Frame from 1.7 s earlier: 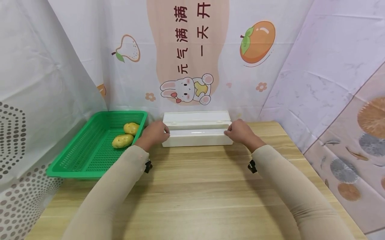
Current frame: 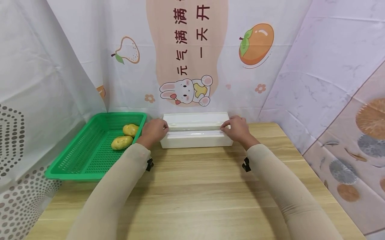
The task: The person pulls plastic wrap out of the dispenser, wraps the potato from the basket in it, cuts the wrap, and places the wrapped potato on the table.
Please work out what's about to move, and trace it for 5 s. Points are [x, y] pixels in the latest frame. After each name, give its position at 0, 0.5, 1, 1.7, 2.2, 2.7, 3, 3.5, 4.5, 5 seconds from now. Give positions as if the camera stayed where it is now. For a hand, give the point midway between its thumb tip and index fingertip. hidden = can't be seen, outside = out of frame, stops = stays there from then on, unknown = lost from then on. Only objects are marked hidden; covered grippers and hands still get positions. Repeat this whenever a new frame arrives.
clear plastic wrap: [195, 132] [195, 131] [195, 130] [195, 130] [196, 130] [196, 130] [196, 130] [196, 128] [196, 124] [196, 123]
left hand: [166, 130] [165, 129] [165, 129] [165, 129] [165, 129] [164, 127] [165, 127] [164, 122] [161, 114] [160, 111]
right hand: [221, 129] [222, 127] [222, 126] [221, 128] [224, 127] [224, 126] [224, 126] [226, 122] [229, 115] [230, 112]

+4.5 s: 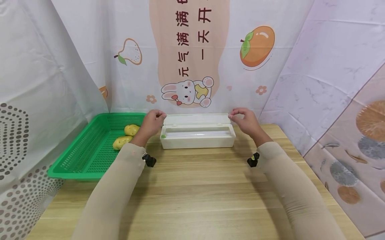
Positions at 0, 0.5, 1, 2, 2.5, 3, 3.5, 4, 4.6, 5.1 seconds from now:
clear plastic wrap: [197, 125] [197, 124] [197, 122] [198, 119] [198, 117] [198, 116] stops
left hand: [163, 115] [162, 112] [161, 109] [158, 103] [158, 99] [157, 97] [156, 98] [155, 96] [153, 94] [151, 94]
right hand: [230, 116] [231, 113] [233, 110] [234, 104] [236, 101] [238, 98] [241, 98] [243, 98] [245, 95] [247, 95]

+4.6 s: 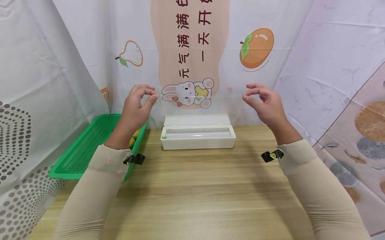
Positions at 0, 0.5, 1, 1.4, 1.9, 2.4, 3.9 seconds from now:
clear plastic wrap: [200, 115] [200, 115] [200, 114] [201, 113] [201, 114] [201, 118] [202, 148]
left hand: [154, 95] [152, 95] [151, 94] [150, 92] [147, 94] [144, 100] [142, 164]
right hand: [244, 96] [246, 96] [250, 95] [253, 94] [256, 96] [261, 102] [269, 160]

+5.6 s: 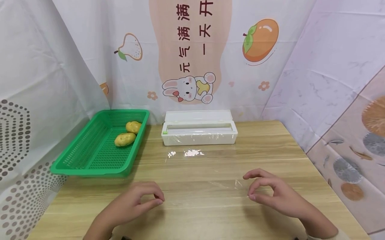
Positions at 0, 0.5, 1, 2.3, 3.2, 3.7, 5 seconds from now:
left hand: [159, 205] [165, 205] [165, 204] [168, 200] [167, 197] [165, 191] [124, 127]
right hand: [251, 198] [246, 199] [243, 200] [236, 183] [236, 184] stops

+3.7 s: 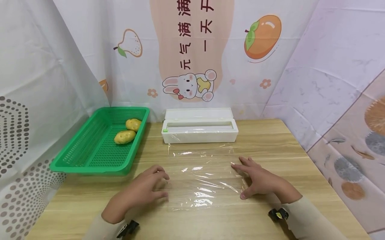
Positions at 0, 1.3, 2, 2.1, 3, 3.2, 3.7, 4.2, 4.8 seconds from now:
left hand: [166, 189] [124, 125] [120, 120] [120, 122] [121, 132] [121, 133] [122, 135] stops

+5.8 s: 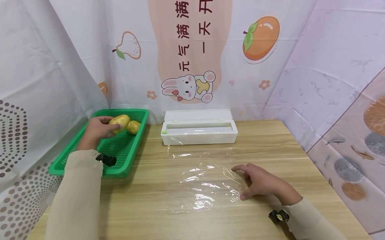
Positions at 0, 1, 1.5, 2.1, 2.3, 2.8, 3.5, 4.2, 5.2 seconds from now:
yellow potato: [119, 123] [125, 117] [149, 126] [174, 139] [182, 143] [197, 157] [204, 171] [205, 170] [206, 175]
left hand: [115, 122] [119, 116] [144, 125] [171, 139] [177, 145] [194, 159] [201, 173] [202, 172] [202, 177]

